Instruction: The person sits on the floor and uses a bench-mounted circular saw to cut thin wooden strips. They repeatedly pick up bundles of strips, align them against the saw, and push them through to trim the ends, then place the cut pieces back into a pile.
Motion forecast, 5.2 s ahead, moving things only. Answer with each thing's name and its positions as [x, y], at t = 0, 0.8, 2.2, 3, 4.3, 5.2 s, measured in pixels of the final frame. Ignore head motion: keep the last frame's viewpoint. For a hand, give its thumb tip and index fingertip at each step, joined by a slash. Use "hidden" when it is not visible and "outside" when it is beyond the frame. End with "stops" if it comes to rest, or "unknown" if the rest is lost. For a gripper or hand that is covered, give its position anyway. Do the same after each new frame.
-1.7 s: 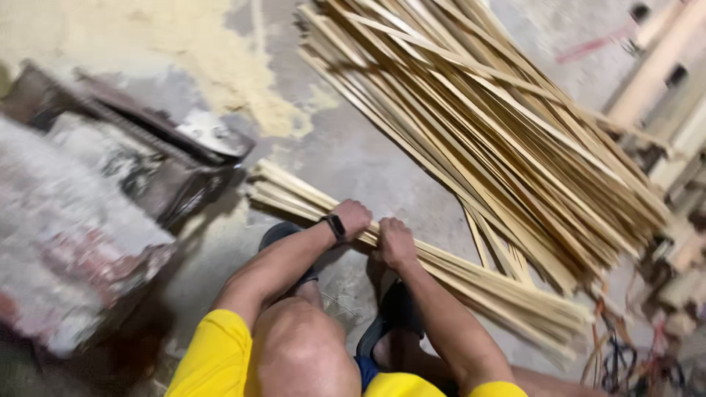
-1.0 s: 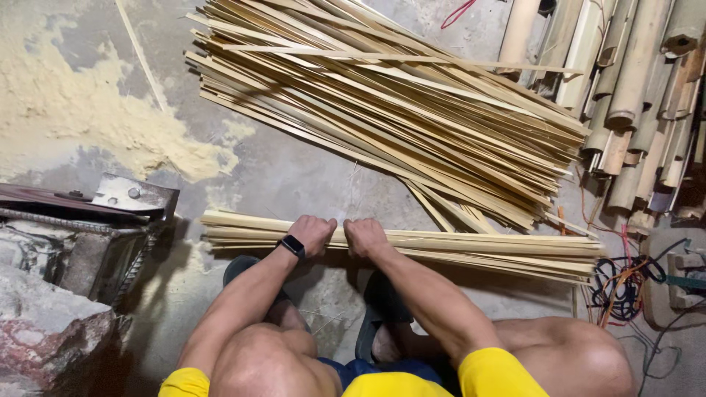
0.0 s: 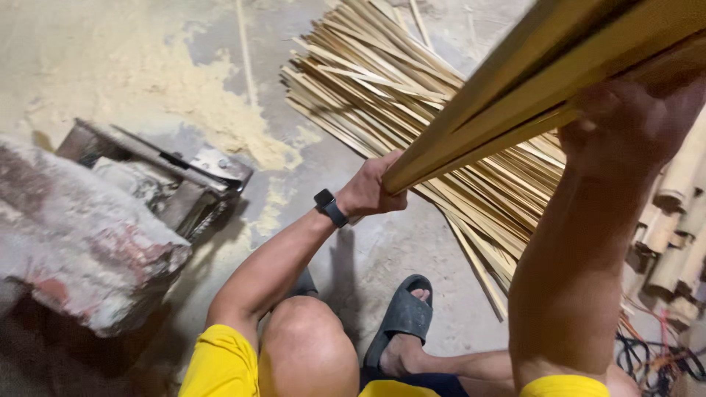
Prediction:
bundle of thin bamboo strips: [518, 88] [469, 73] [346, 241] [327, 232] [324, 235] [322, 237]
thin bamboo strip: hidden hidden hidden hidden [328, 206] [329, 191]
left hand: [405, 196]/[418, 166] [396, 180]/[388, 151] [288, 194]/[287, 184] [270, 188]/[267, 186] [266, 198]/[274, 196] [266, 197]/[274, 193]
right hand: [486, 113]/[505, 47] [353, 139]/[371, 107] [315, 208]/[316, 203] [294, 185]/[280, 172] [296, 196]/[289, 188] [290, 197]/[284, 179]

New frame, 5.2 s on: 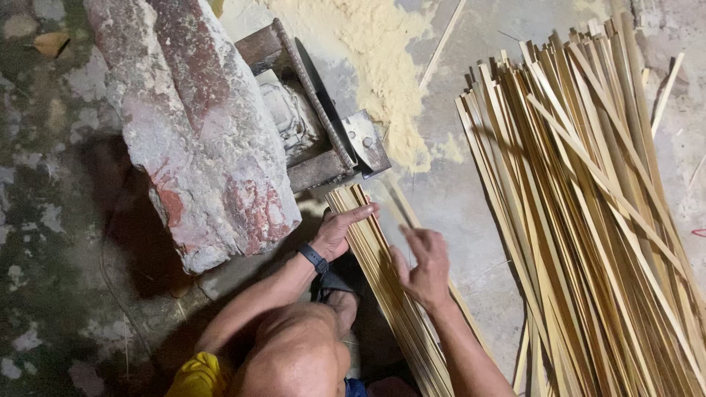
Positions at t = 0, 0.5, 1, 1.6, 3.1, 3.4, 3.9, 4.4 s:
right hand: [393, 245]/[401, 225] [392, 242]/[389, 238] [403, 238]/[398, 226] [377, 210]/[376, 186] [391, 226]/[389, 204] [383, 219]/[382, 198] [398, 244]/[395, 233] [375, 212]/[377, 192]

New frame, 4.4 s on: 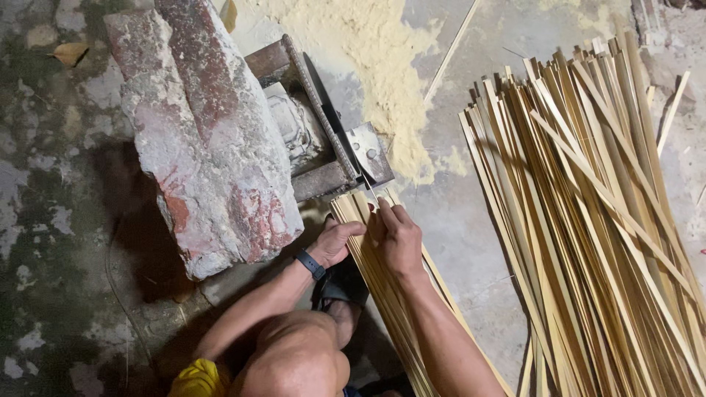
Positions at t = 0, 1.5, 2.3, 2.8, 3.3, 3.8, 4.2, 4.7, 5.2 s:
bundle of thin bamboo strips: [390, 296] [387, 294] [385, 292] [388, 294] [386, 299] [378, 306] [388, 305] [387, 297] [387, 295]
thin bamboo strip: hidden hidden hidden hidden hidden [396, 299] [444, 293] [426, 284] [424, 285]
left hand: [364, 226]/[371, 219] [367, 227]/[371, 221] [368, 215]/[377, 214] [367, 219]/[373, 215] [352, 240]/[363, 211] [346, 234]/[351, 222] [355, 218]/[357, 215] [362, 222]/[368, 214] [363, 216]/[369, 210]
right hand: [378, 219]/[380, 199] [387, 225]/[384, 208] [392, 241]/[388, 224] [387, 229]/[383, 209] [377, 274]/[379, 257] [374, 270]/[374, 262] [417, 248]/[415, 231] [404, 245]/[398, 221] [383, 234]/[382, 195]

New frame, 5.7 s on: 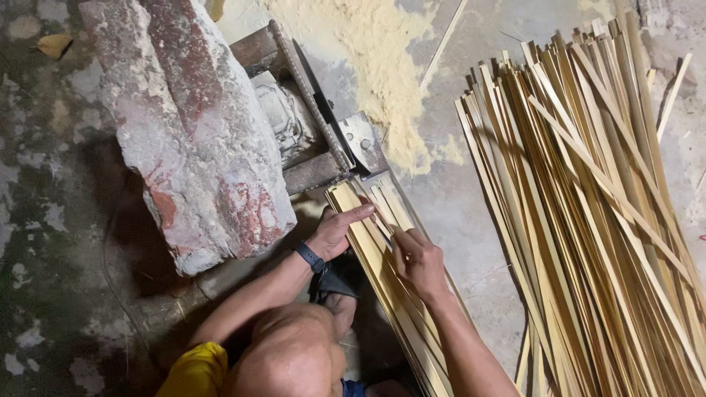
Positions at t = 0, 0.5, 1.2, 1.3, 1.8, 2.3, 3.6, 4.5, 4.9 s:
left hand: [367, 211]/[370, 205] [361, 215]/[365, 214] [360, 223]/[366, 209] [360, 223]/[363, 210] [360, 223]/[366, 201] [359, 219]/[363, 206] [363, 214]/[366, 208] stops
right hand: [397, 240]/[391, 224] [374, 222]/[375, 192] [380, 226]/[378, 199] [370, 217]/[373, 197] [388, 253]/[391, 233] [392, 242]/[389, 238] [395, 246]/[386, 226] [378, 218]/[373, 193] [388, 234]/[385, 220]

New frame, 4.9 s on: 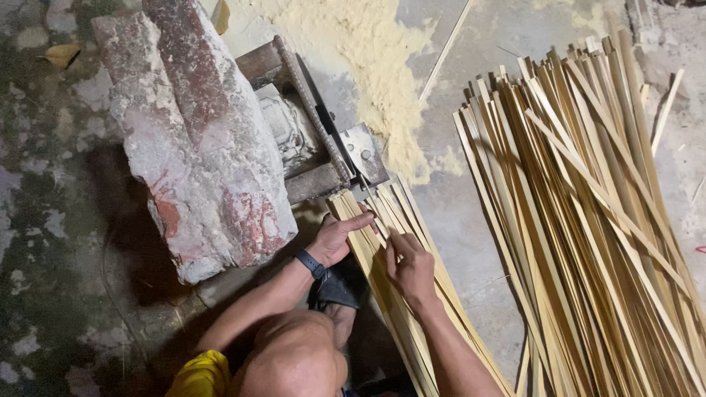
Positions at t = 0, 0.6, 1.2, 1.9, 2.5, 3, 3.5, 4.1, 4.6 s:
right hand: [390, 241]/[387, 228] [395, 236]/[390, 216] [392, 250]/[390, 240] [379, 223]/[373, 200] [392, 239]/[390, 221] [388, 246]/[383, 211] [389, 234]/[383, 214] [382, 260]/[390, 242] [392, 253]/[388, 242]

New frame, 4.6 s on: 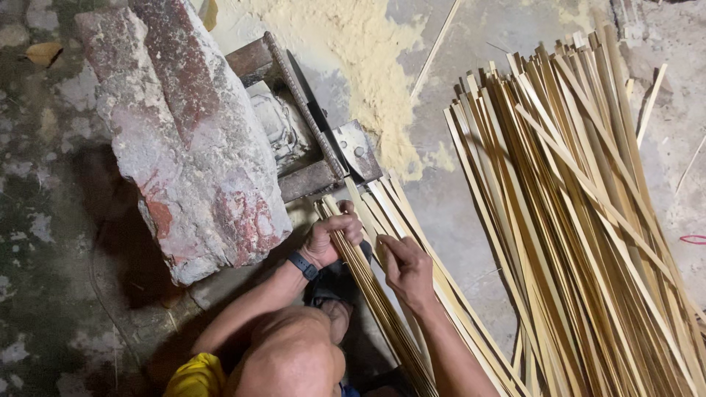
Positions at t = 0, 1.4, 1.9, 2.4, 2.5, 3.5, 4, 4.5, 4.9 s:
left hand: [348, 217]/[353, 209] [355, 215]/[361, 211] [355, 210]/[362, 207] [346, 225]/[355, 208] [347, 228]/[357, 207] [364, 217]/[368, 203] [357, 214]/[364, 209] [356, 220]/[359, 216] [355, 216]/[353, 220]
right hand: [386, 249]/[382, 238] [381, 218]/[376, 207] [398, 245]/[400, 227] [399, 247]/[393, 236] [394, 243]/[389, 229] [376, 252]/[379, 237] [391, 250]/[394, 233] [380, 218]/[376, 210] [373, 216]/[370, 210]

